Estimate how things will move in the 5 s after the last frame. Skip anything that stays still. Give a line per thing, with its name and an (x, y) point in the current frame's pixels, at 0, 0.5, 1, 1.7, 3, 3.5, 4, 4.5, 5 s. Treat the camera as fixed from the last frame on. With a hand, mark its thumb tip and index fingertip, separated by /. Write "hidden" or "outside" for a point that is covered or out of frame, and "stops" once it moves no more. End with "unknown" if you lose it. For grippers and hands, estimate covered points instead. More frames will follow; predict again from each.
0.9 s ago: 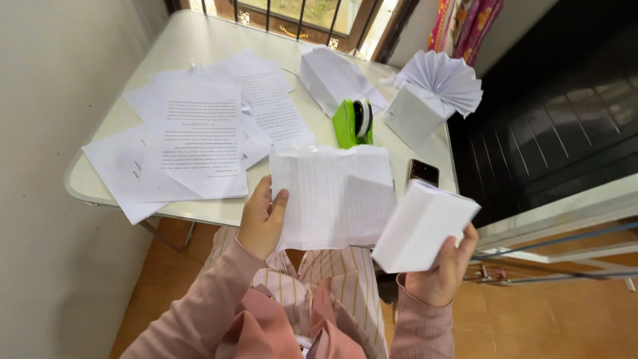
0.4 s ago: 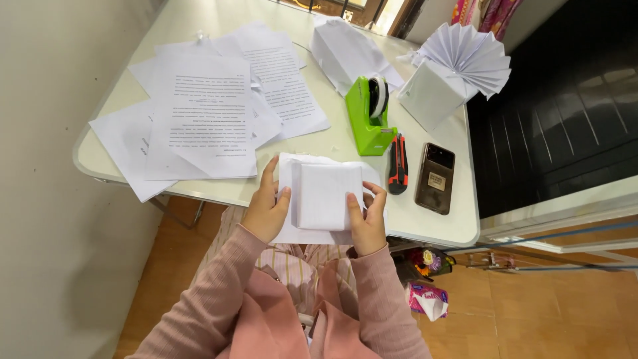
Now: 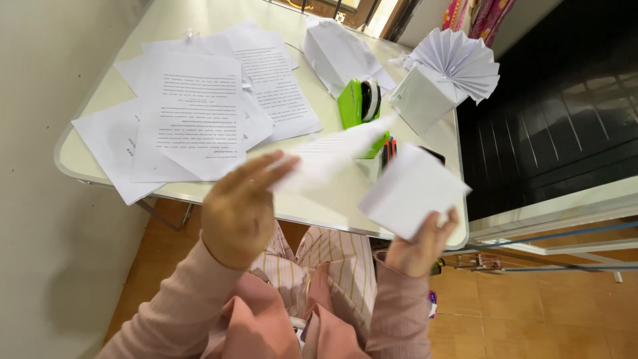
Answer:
small white paper-wrapped box: (414, 191) (351, 198) (320, 199) (314, 201) (314, 200) (316, 201) (316, 202) (315, 197) (312, 182)
creased printed paper sheet: (334, 153) (321, 182) (326, 176) (319, 179) (311, 180) (312, 180) (312, 181) (312, 178) (306, 162)
left hand: (255, 184)/(290, 170) (311, 219)/(317, 219) (301, 224)/(300, 229) (309, 232)/(301, 236) (295, 230)/(287, 234) (294, 228)/(287, 234) (295, 230)/(285, 235) (298, 224)/(284, 231) (302, 211)/(303, 207)
right hand: (438, 214)/(452, 204) (377, 186)/(378, 174) (336, 180)/(337, 171) (324, 175)/(318, 169) (313, 171)/(306, 167) (312, 173)/(305, 169) (313, 173)/(306, 170) (318, 170)/(314, 158) (329, 212)/(325, 192)

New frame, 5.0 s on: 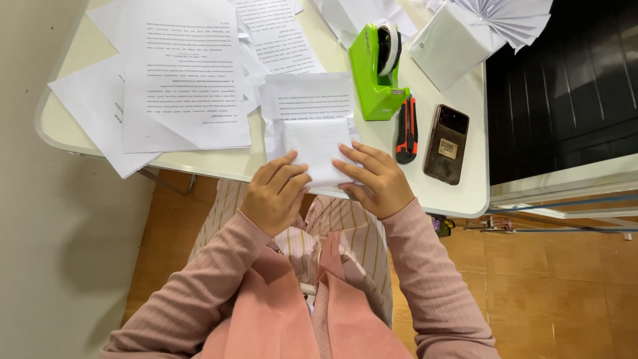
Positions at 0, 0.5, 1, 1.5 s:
creased printed paper sheet: (311, 129) (307, 118) stops
right hand: (337, 184)/(333, 162) (366, 120)/(369, 103) (395, 76)/(393, 85) (411, 86)/(409, 98)

